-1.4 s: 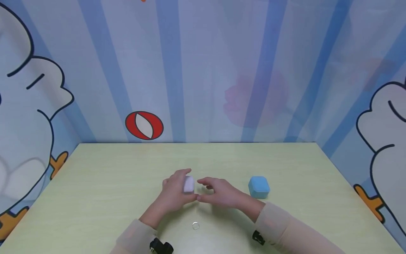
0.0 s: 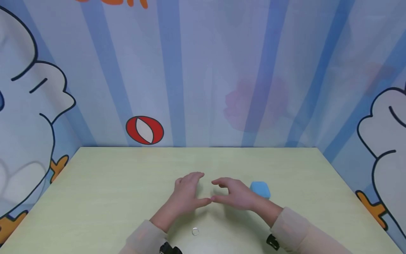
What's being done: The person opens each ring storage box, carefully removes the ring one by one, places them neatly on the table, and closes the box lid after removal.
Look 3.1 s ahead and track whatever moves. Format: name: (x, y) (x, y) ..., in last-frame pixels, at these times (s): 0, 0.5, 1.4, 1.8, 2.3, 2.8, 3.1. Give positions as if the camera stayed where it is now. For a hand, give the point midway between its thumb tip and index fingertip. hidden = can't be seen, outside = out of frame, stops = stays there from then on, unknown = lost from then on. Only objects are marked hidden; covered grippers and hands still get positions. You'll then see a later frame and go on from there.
left hand: (207, 182) (212, 182) (220, 184) (223, 185) (229, 187) (234, 189) (237, 190)

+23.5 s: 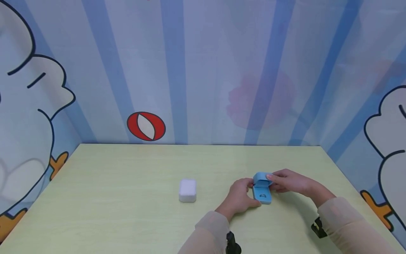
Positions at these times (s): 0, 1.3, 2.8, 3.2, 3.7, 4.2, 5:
right hand: (260, 174) (260, 172) (263, 171) (264, 172) (265, 175) (263, 178) (260, 184)

